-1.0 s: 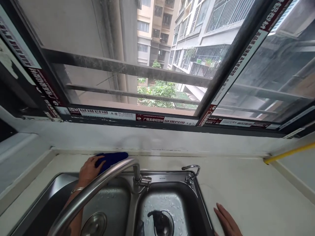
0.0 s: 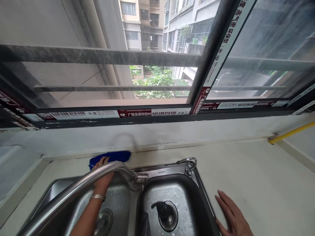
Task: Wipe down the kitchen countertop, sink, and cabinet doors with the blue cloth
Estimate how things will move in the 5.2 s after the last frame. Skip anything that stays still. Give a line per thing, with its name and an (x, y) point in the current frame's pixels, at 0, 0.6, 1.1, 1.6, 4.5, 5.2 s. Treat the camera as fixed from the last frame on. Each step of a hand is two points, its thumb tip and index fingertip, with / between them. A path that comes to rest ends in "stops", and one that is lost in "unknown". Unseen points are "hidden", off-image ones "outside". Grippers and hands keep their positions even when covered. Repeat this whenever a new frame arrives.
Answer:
blue cloth: hidden (145, 158) (124, 159) (117, 159) (120, 179) (129, 194)
right hand: (217, 218)/(217, 198) (218, 217)/(217, 197) (219, 218)/(217, 198) (218, 218)/(218, 199) outside/(225, 229) outside/(225, 231)

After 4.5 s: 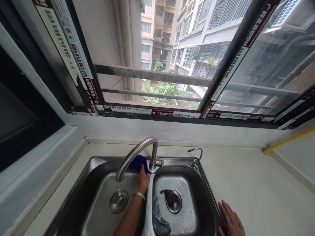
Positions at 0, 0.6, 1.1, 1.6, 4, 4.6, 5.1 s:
blue cloth: (138, 163) (147, 174) (152, 195) outside hidden (150, 164) (151, 165)
left hand: (145, 174)/(144, 164) (145, 189)/(150, 175) (140, 227)/(151, 201) outside unknown

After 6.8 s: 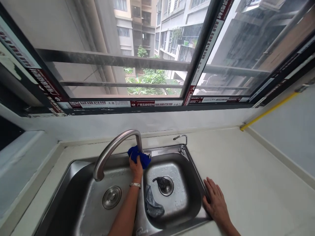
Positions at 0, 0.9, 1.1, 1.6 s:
blue cloth: (139, 157) (143, 207) outside outside
left hand: (138, 155)/(135, 154) (140, 212)/(137, 210) outside/(173, 227) outside/(167, 233)
right hand: (206, 196)/(205, 182) (209, 195)/(207, 180) (210, 196)/(209, 180) (210, 204)/(209, 187)

